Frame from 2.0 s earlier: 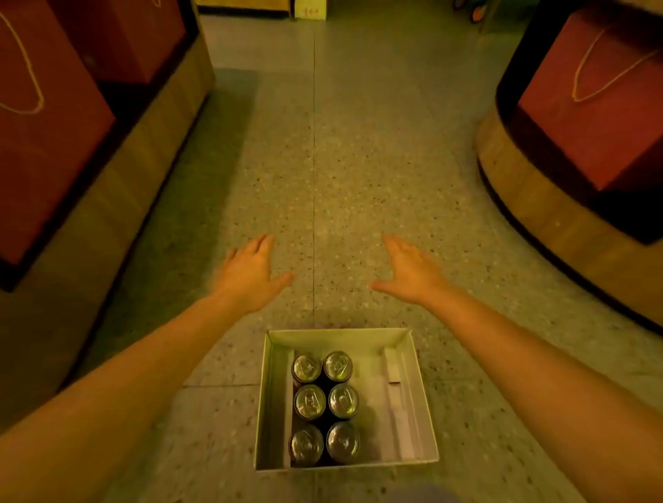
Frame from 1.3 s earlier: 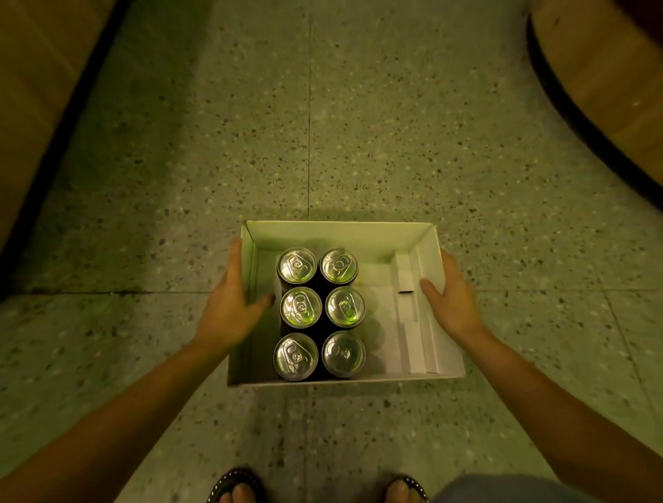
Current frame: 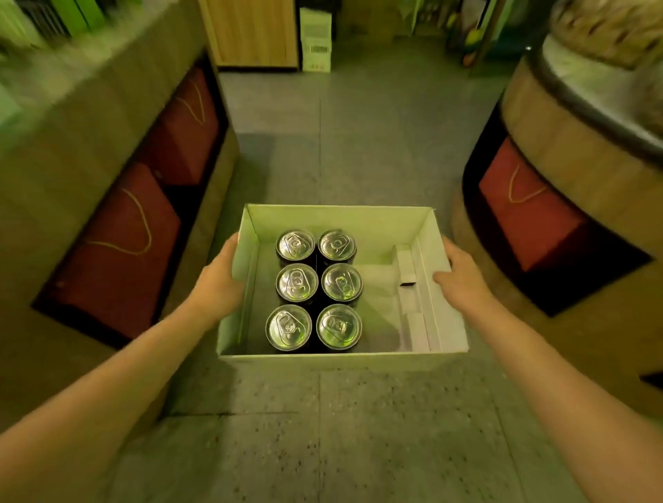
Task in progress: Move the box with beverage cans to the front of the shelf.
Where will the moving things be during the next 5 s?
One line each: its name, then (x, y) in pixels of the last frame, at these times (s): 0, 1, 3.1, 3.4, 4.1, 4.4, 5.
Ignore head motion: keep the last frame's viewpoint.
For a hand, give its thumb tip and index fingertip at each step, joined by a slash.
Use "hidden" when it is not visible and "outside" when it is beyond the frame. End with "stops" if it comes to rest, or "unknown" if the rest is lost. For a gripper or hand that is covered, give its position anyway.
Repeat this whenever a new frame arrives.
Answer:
white cardboard box: (342, 285) hidden outside outside outside outside outside
black Pepsi can: (297, 250) outside outside outside outside outside outside
black Pepsi can: (337, 250) outside outside outside outside outside outside
black Pepsi can: (297, 285) outside outside outside outside outside outside
black Pepsi can: (341, 285) outside outside outside outside outside outside
black Pepsi can: (289, 328) hidden outside outside outside outside outside
black Pepsi can: (339, 327) hidden outside outside outside outside outside
left hand: (248, 281)/(249, 227) outside unknown
right hand: (439, 276)/(422, 236) outside outside outside outside outside outside

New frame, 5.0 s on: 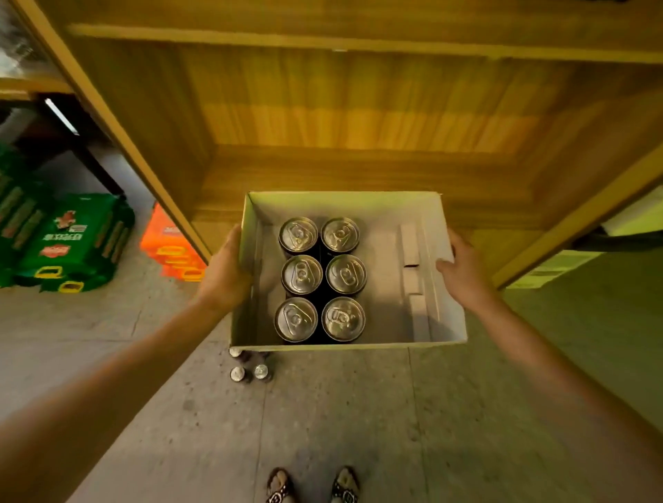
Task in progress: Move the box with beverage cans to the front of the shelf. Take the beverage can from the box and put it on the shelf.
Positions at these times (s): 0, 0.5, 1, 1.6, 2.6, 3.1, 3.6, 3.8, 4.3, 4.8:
white cardboard box: (347, 271) (334, 342) (327, 367) stops
black Pepsi can: (299, 238) (307, 320) (312, 349) (312, 350) (312, 345) (313, 343) (316, 286) (310, 227) (289, 12) outside
black Pepsi can: (340, 238) (331, 320) (329, 350) (327, 350) (327, 344) (328, 344) (340, 293) (344, 236) (362, 15) outside
black Pepsi can: (302, 276) (309, 347) (311, 371) stops
black Pepsi can: (346, 275) (333, 346) (327, 370) stops
black Pepsi can: (296, 319) (305, 372) (308, 389) (308, 386) stops
black Pepsi can: (343, 318) (330, 373) (324, 387) stops
left hand: (255, 275)/(248, 226) (279, 343)/(278, 312) (293, 362)/(291, 341) (294, 362)/(291, 341) (311, 354)/(312, 334) (320, 347)/(316, 333) (329, 290)/(322, 268) (327, 230)/(318, 199) outside outside
right hand: (437, 258)/(437, 224) (389, 335)/(391, 311) (365, 360)/(368, 346) (363, 360)/(365, 345) (323, 353)/(326, 335) (320, 342)/(327, 331) (327, 288)/(339, 271) (325, 226)/(342, 204) outside outside

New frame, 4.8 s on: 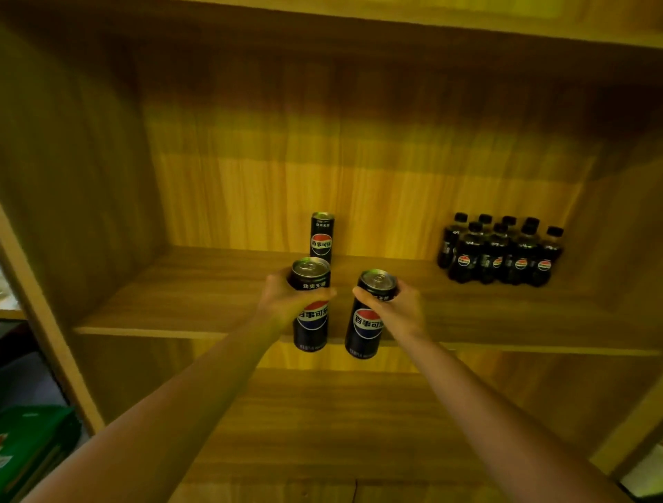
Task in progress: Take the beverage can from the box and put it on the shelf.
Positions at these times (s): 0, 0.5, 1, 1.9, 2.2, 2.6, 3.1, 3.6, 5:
black Pepsi can: (311, 304) (314, 272) (320, 260) (322, 244) stops
black Pepsi can: (370, 314) (356, 269) (346, 260) (348, 244) stops
left hand: (335, 294)/(314, 272) (335, 259)/(320, 246) (336, 247)/(322, 233) (315, 282)/(292, 264) (300, 298)/(286, 261) (291, 382)/(277, 320) outside/(253, 459) outside outside
right hand: (353, 291)/(371, 280) (342, 247)/(356, 241) (332, 235)/(345, 230) (345, 276)/(363, 262) (330, 289)/(337, 259) (311, 383)/(328, 318) outside/(320, 466) outside outside

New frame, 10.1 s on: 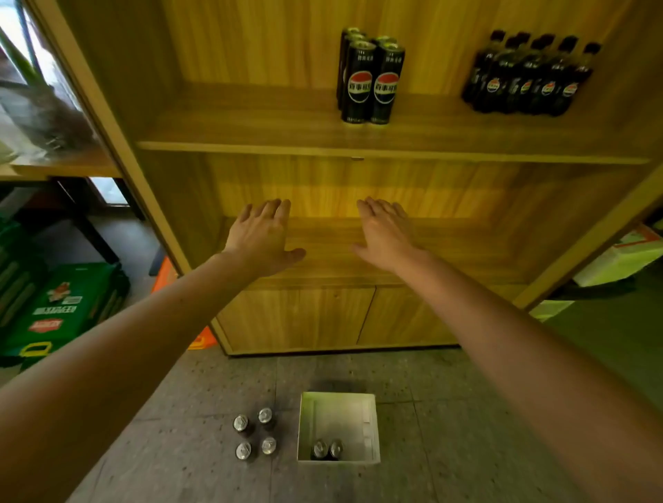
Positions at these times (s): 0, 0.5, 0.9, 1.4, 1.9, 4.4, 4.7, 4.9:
black Pepsi can: (319, 450) (319, 450) (319, 450) (320, 451) (322, 444) hidden (366, 94) (363, 99)
black Pepsi can: (336, 450) (336, 450) (336, 450) (335, 450) (335, 444) hidden (396, 96) (393, 105)
left hand: (306, 251)/(287, 197) (317, 370)/(305, 334) (311, 443)/(317, 417) (318, 454)/(321, 434) (327, 445)/(324, 425) unknown
right hand: (349, 247)/(360, 201) (345, 362)/(351, 332) (347, 437)/(340, 415) (337, 456)/(336, 435) (331, 444)/(334, 427) unknown

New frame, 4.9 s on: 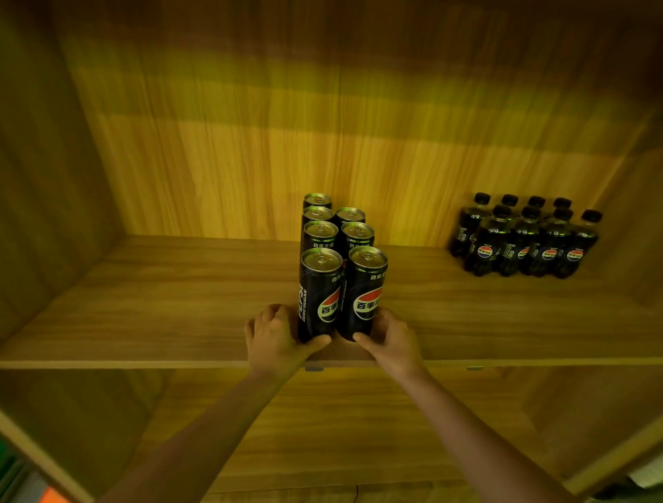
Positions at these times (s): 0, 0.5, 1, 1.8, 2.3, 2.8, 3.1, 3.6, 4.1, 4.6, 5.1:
left hand: (335, 341)/(295, 321) (319, 319)/(297, 293) (313, 324)/(278, 287) (176, 440)/(158, 336) outside outside outside outside outside outside outside
right hand: (352, 337)/(366, 312) (340, 324)/(367, 313) (350, 322)/(380, 299) (245, 442)/(255, 331) outside outside outside outside outside outside outside

